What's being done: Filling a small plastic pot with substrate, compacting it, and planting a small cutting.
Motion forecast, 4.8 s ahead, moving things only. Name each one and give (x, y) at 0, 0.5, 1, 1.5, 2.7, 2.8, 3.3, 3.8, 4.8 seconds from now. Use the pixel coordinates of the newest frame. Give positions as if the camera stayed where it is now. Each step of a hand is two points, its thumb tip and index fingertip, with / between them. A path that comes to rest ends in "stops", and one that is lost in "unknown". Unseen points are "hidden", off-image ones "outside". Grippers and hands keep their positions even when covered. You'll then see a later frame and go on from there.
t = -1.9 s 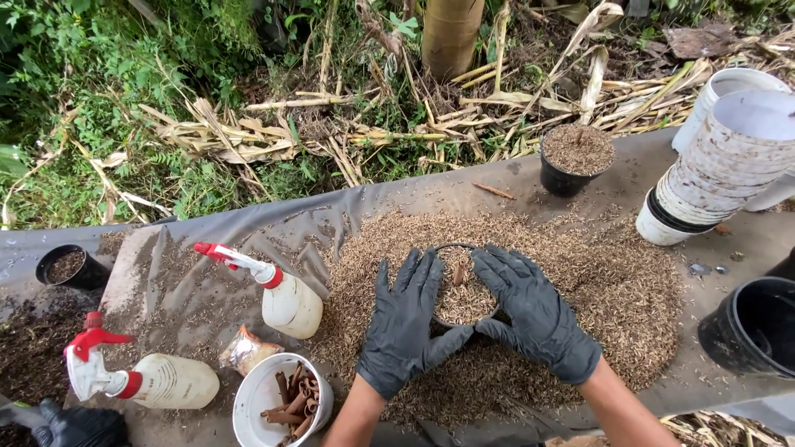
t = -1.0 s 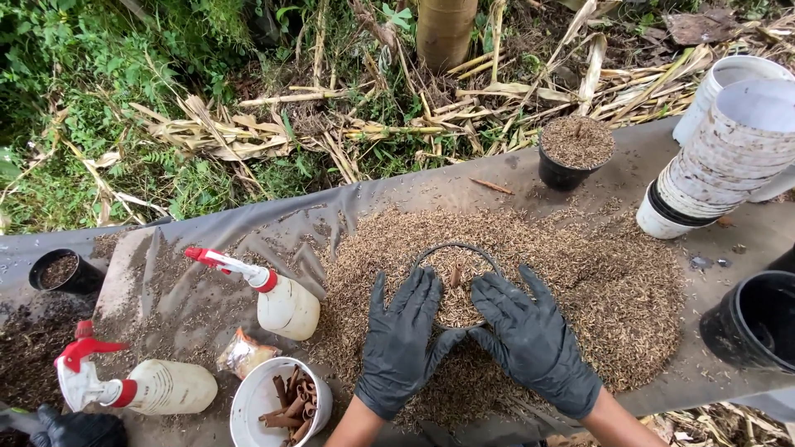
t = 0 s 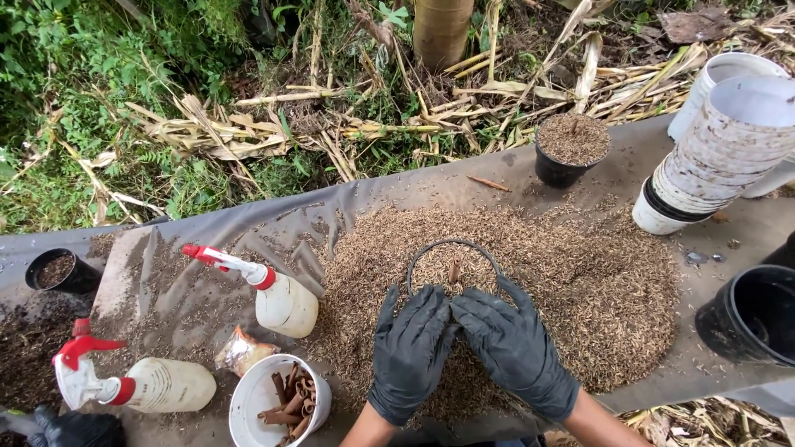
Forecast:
left hand: (454, 325)/(448, 299) (447, 327)/(424, 273) (464, 332)/(421, 247) (464, 326)/(412, 251) (462, 329)/(435, 264) (460, 320)/(430, 250) (468, 298)/(453, 247) (476, 305)/(463, 246) (463, 325)/(439, 266)
right hand: (470, 332)/(452, 309) (534, 281)/(548, 246) (554, 276)/(541, 261) (477, 298)/(450, 280) (481, 304)/(455, 246) (486, 302)/(462, 242) (478, 320)/(466, 259) (471, 320)/(458, 260) (456, 346)/(462, 285)

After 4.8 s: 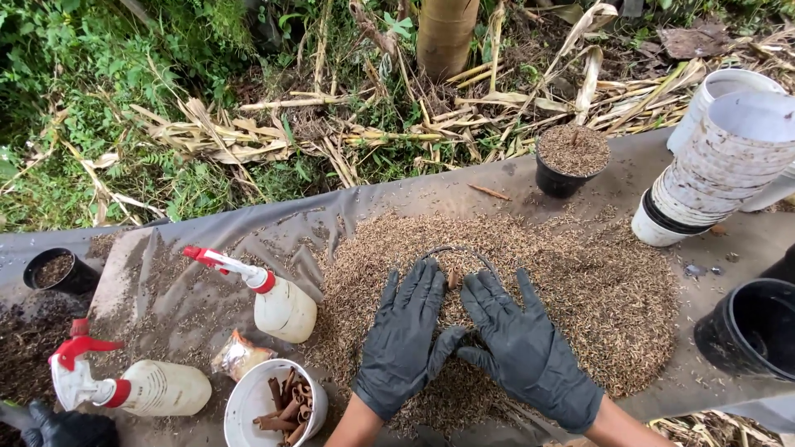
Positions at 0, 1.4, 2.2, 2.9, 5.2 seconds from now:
left hand: (463, 329)/(440, 270) (453, 334)/(453, 297) (469, 319)/(443, 258) (438, 328)/(420, 269) (379, 343)/(371, 297)
right hand: (455, 351)/(462, 289) (456, 349)/(453, 302) (458, 335)/(448, 268) (636, 278)/(647, 252) (510, 242)/(484, 222)

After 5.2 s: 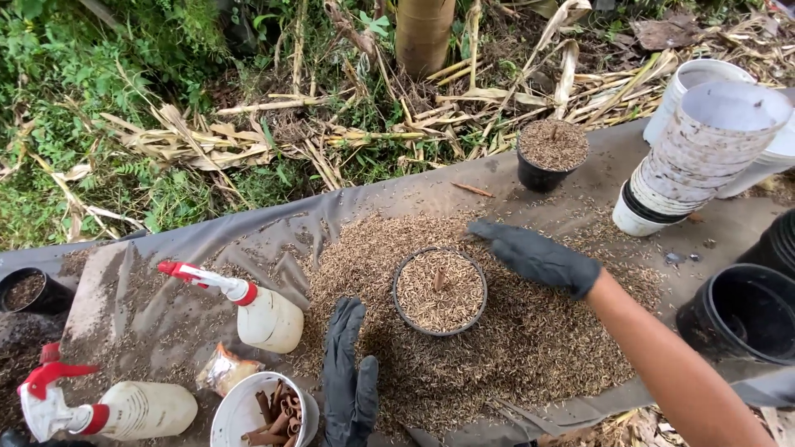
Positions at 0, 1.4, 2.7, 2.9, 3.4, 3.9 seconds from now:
left hand: (369, 354)/(358, 306) (359, 367)/(362, 323) (357, 365)/(364, 322) (355, 367)/(361, 324) (359, 354)/(365, 313) (354, 345)/(341, 308)
right hand: (497, 244)/(470, 223) (627, 237)/(613, 216) (614, 258)/(608, 239) (655, 263)/(645, 243) (651, 252)/(622, 233) (658, 284)/(646, 265)

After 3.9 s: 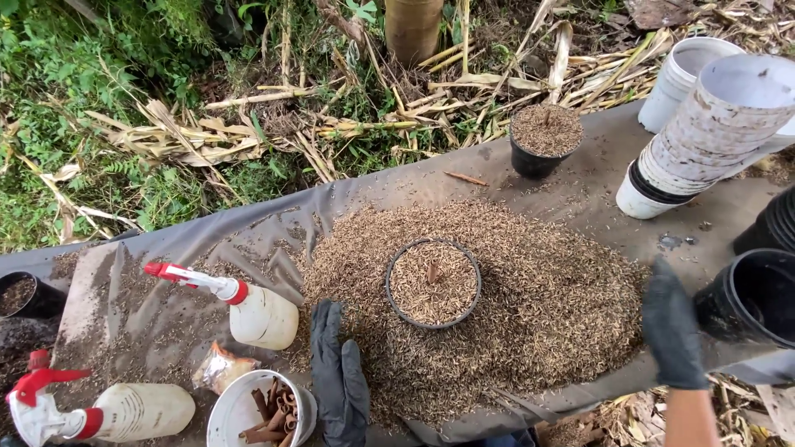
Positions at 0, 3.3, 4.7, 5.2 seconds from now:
pile of brown rice-husk substrate: (487, 305) (476, 312) stops
left hand: (348, 342)/(334, 304) (356, 429)/(343, 382) (382, 294)/(370, 254) (449, 323)/(395, 257)
right hand: (655, 269)/(642, 249) (483, 252)/(481, 210) (483, 264)/(481, 221) (522, 259)/(517, 258)

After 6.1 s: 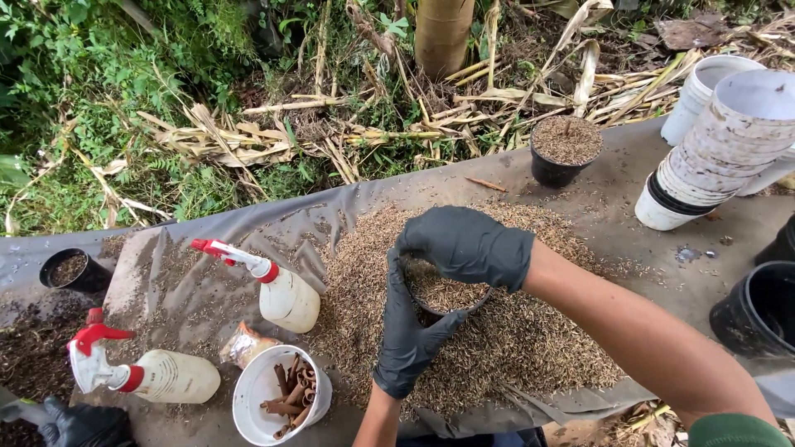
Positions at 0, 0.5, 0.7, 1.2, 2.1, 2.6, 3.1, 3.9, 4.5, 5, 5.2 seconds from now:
left hand: (464, 306)/(396, 246) (459, 310)/(416, 256) (461, 310)/(433, 259) (452, 315)/(407, 262) (463, 312)/(407, 251) (458, 309)/(406, 257) (456, 319)/(431, 266) (459, 314)/(422, 240) (462, 314)/(432, 256) (449, 328)/(422, 270) (447, 312)/(412, 252)
right hand: (403, 258)/(397, 264) (455, 276)/(435, 270) (500, 251)/(478, 232) (514, 252)/(517, 265) (534, 272)/(541, 284) (484, 249)/(467, 219) (467, 338)/(452, 276) (464, 299)/(439, 237) (458, 324)/(456, 252) (457, 339)/(452, 277) (454, 330)/(457, 265)

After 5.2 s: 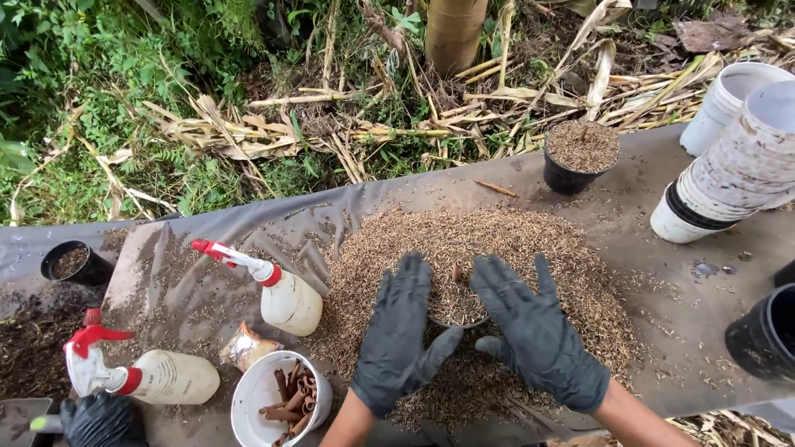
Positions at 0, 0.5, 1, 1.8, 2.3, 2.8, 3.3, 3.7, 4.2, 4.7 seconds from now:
left hand: (460, 323)/(425, 259) (462, 314)/(431, 248) (469, 302)/(457, 250) (477, 323)/(450, 254) (484, 342)/(451, 259) (483, 314)/(459, 242) (482, 319)/(456, 244) (486, 330)/(459, 249) (473, 330)/(449, 273) (451, 321)/(453, 290)
right hand: (465, 340)/(472, 275) (474, 312)/(463, 240) (492, 286)/(462, 250) (465, 330)/(457, 252) (494, 304)/(462, 263) (476, 301)/(458, 256) (471, 322)/(464, 254) (475, 319)/(462, 266) (454, 337)/(457, 285) (491, 330)/(457, 300)

